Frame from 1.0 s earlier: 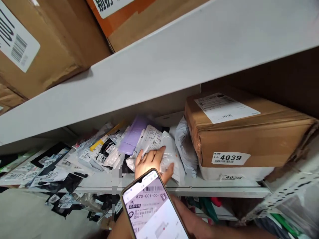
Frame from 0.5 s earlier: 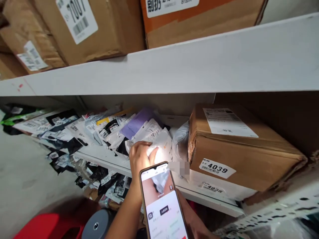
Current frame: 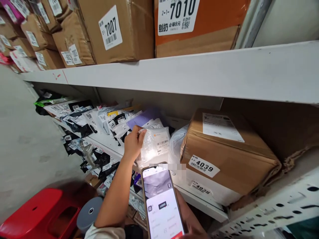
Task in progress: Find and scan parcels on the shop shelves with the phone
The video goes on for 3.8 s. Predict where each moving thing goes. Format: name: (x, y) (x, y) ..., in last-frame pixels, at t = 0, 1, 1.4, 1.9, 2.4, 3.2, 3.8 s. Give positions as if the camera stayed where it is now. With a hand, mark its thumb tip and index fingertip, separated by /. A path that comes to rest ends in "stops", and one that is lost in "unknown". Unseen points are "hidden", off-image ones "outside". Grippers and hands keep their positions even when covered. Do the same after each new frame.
black smartphone: (162, 202) (171, 212) (171, 212) (171, 209) (173, 210) (171, 198) (155, 204)
right hand: (183, 238)/(158, 185) (192, 209)/(169, 177) (193, 209)/(171, 176) (191, 208)/(171, 175) (194, 209)/(172, 175) (175, 233)/(172, 176) outside/(153, 182)

